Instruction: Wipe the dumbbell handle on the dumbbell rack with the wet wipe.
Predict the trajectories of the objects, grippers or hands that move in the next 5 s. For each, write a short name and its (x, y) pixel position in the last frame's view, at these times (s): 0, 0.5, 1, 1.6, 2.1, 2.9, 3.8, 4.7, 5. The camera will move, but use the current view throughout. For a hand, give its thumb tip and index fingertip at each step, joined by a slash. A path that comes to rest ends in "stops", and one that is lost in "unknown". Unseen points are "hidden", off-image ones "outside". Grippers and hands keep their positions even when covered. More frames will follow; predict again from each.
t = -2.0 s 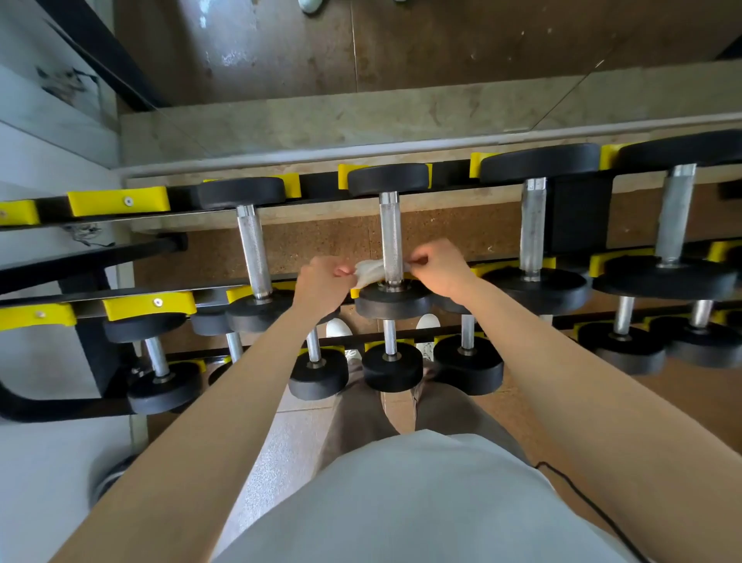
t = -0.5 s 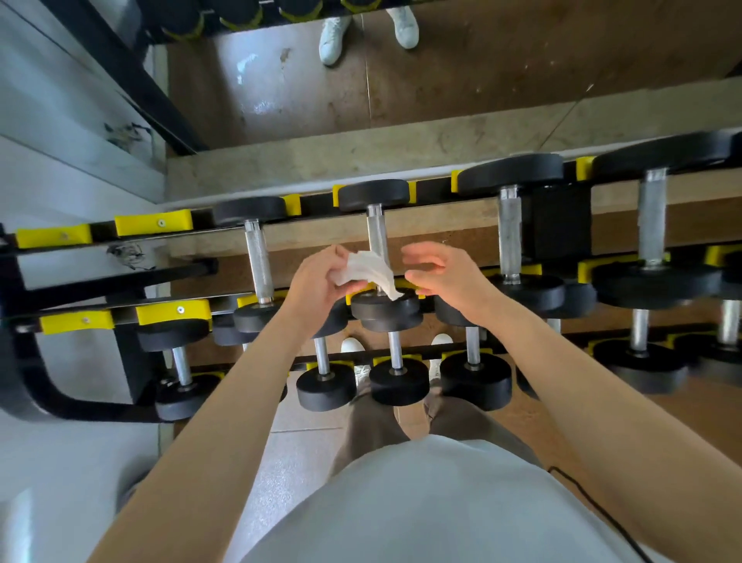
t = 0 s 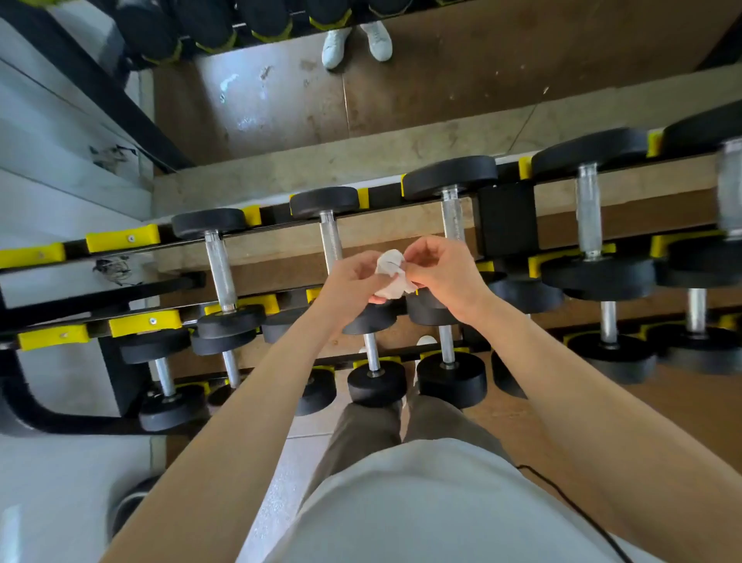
white wet wipe: (393, 274) (416, 234) (456, 255) (474, 252) (473, 228) (463, 237) (442, 207) (445, 221) (443, 228)
left hand: (393, 273)/(398, 261) (411, 237)/(412, 228) (451, 266)/(442, 272) (463, 251)/(465, 262) (449, 244)/(449, 230) (471, 241)/(459, 224) (424, 205)/(423, 205) (430, 227)/(428, 228) (421, 233)/(418, 237)
right hand: (400, 267)/(403, 261) (451, 258)/(464, 235) (459, 255)/(468, 243) (462, 256)/(465, 247) (471, 235)/(468, 234) (472, 240)/(465, 232) (460, 197)/(464, 202) (464, 209)/(472, 208) (471, 225)/(467, 217)

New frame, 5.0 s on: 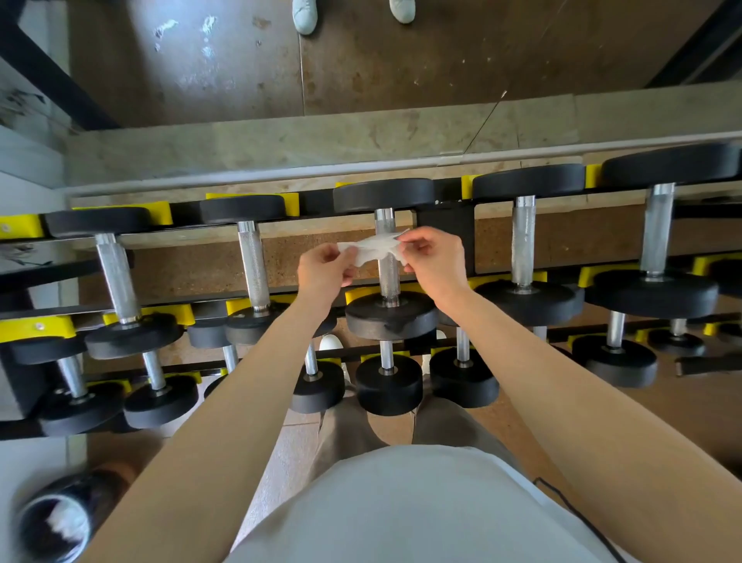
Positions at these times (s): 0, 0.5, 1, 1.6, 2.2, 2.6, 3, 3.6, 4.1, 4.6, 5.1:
white wet wipe: (374, 247) (379, 253) (379, 274) (405, 289) (407, 292) (348, 256) (368, 236) (391, 219) (410, 222) (404, 237) (388, 276)
left hand: (352, 250)/(350, 253) (370, 263)/(361, 257) (351, 270)/(351, 270) (384, 299)/(382, 302) (384, 297)/(380, 304) (314, 252)/(314, 257) (370, 233)/(375, 231) (362, 222)/(366, 219) (374, 228)/(372, 221) (372, 251)/(374, 240) (366, 272)/(368, 268)
right hand: (403, 248)/(399, 239) (401, 258)/(406, 254) (402, 276)/(398, 268) (426, 292)/(432, 292) (438, 288)/(434, 283) (408, 280)/(409, 265) (402, 225)/(395, 223) (403, 226)/(406, 215) (422, 230)/(426, 216) (421, 242)/(420, 228) (414, 269)/(404, 259)

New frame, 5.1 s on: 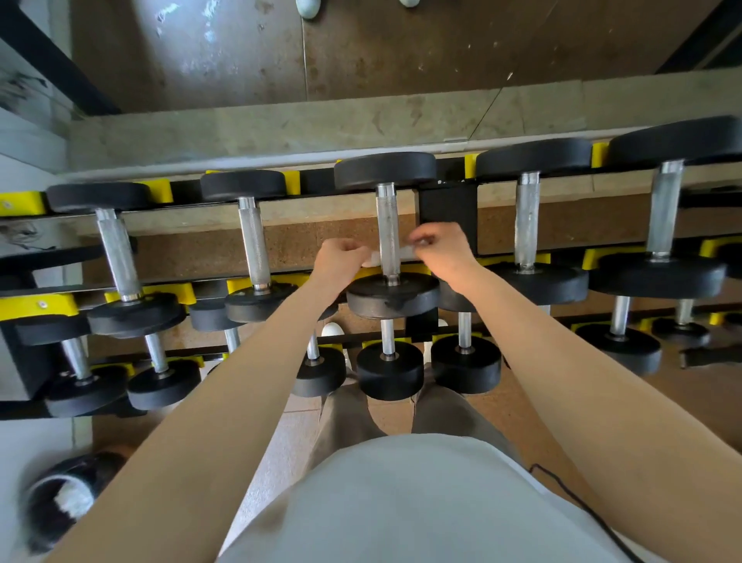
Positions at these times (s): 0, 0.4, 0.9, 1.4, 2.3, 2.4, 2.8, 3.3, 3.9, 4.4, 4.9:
white wet wipe: (388, 255) (402, 275) (407, 272) (549, 253) (519, 236) (532, 204) (537, 254) (555, 208) (578, 239) (536, 266) (529, 265)
left hand: (366, 251)/(369, 248) (380, 272)/(382, 275) (388, 266)/(401, 276) (551, 253)/(546, 254) (520, 236)/(509, 236) (529, 205)/(518, 204) (536, 256)/(530, 259) (514, 259)/(516, 244) (565, 249)/(551, 227) (527, 267)/(526, 269) (514, 267)/(511, 258)
right hand: (415, 248)/(405, 239) (419, 271)/(413, 270) (426, 267)/(416, 258) (541, 243)/(551, 230) (552, 250)/(551, 234) (553, 250)/(552, 233) (541, 254)/(554, 221) (560, 198)/(559, 193) (565, 254)/(572, 224) (543, 261)/(545, 261) (548, 261)/(547, 258)

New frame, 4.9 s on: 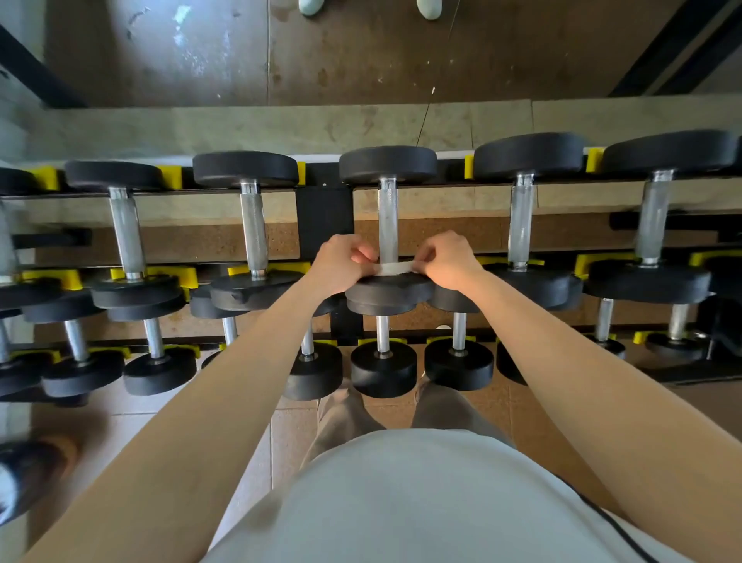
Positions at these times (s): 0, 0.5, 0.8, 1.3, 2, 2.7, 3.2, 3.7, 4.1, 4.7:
white wet wipe: (394, 268) (386, 257) (378, 212) (385, 186) (424, 192) (373, 189) (371, 199) (372, 228) (382, 262) (369, 268)
left hand: (377, 269)/(376, 260) (361, 251)/(362, 246) (351, 206)/(348, 208) (359, 188)/(360, 188) (365, 200)/(368, 195) (362, 189)/(359, 189) (357, 201)/(351, 193) (351, 230)/(351, 223) (355, 252)/(364, 257) (358, 259)/(365, 267)
right hand: (413, 265)/(414, 262) (409, 251)/(410, 248) (404, 207)/(402, 204) (411, 188)/(413, 185) (456, 196)/(458, 198) (399, 190)/(399, 183) (403, 209)/(403, 202) (402, 236)/(402, 231) (407, 263)/(407, 259) (409, 265)/(403, 263)

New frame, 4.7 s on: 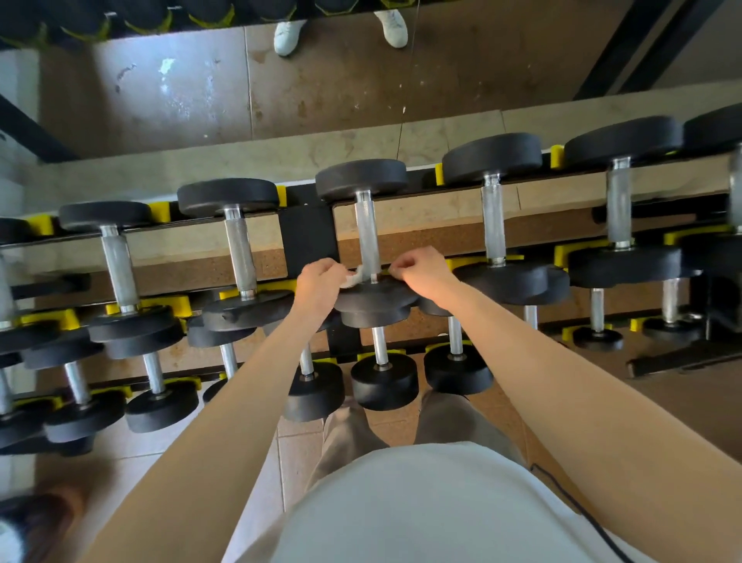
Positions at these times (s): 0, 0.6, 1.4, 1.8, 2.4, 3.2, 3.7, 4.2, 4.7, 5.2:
white wet wipe: (354, 277) (480, 219) (501, 197) (503, 237) (501, 210) (509, 235) (509, 217) (497, 203) (498, 204) (484, 188)
left hand: (342, 270)/(350, 277) (472, 217)/(471, 220) (499, 197)/(494, 190) (501, 240)/(498, 236) (491, 258)/(489, 237) (495, 256)/(488, 236) (504, 217)/(502, 219) (480, 186)/(480, 199) (482, 203)/(479, 201) (471, 186)/(464, 192)
right hand: (392, 271)/(387, 270) (507, 252)/(508, 239) (513, 251)/(508, 241) (511, 243)/(515, 216) (514, 198)/(516, 187) (505, 236)/(510, 227) (528, 216)/(527, 206) (514, 200)/(517, 184) (513, 190)/(514, 200) (510, 178)/(513, 187)

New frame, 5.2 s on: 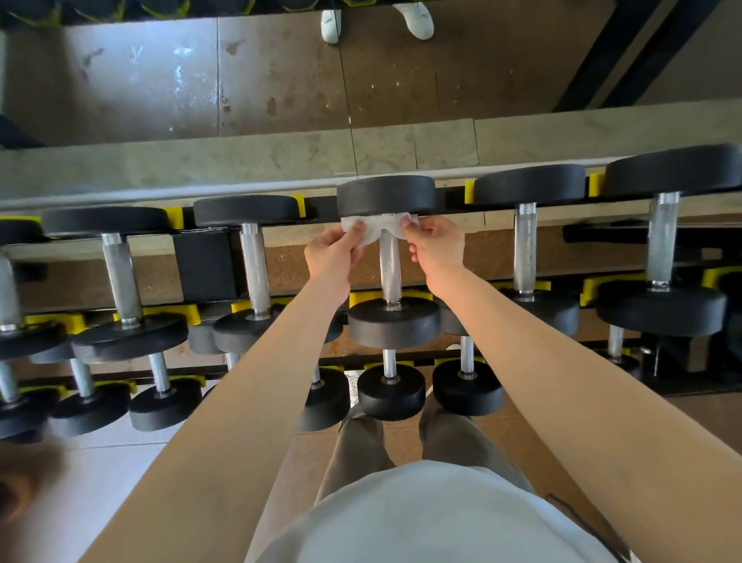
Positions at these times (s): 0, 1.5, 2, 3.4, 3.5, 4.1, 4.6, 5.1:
white wet wipe: (378, 226) (405, 272) (401, 300) (370, 247) (372, 246) (377, 227) (386, 237) (402, 258)
left hand: (362, 224)/(359, 229) (380, 278)/(375, 279) (378, 300)/(370, 303) (350, 239)/(366, 239) (354, 238)/(366, 240) (363, 228)/(361, 230) (355, 242)/(354, 240) (362, 261)/(364, 259)
right hand: (405, 218)/(408, 227) (425, 266)/(430, 264) (421, 298)/(427, 293) (395, 237)/(387, 240) (401, 241)/(400, 238) (405, 227)/(409, 220) (418, 235)/(418, 226) (430, 254)/(429, 245)

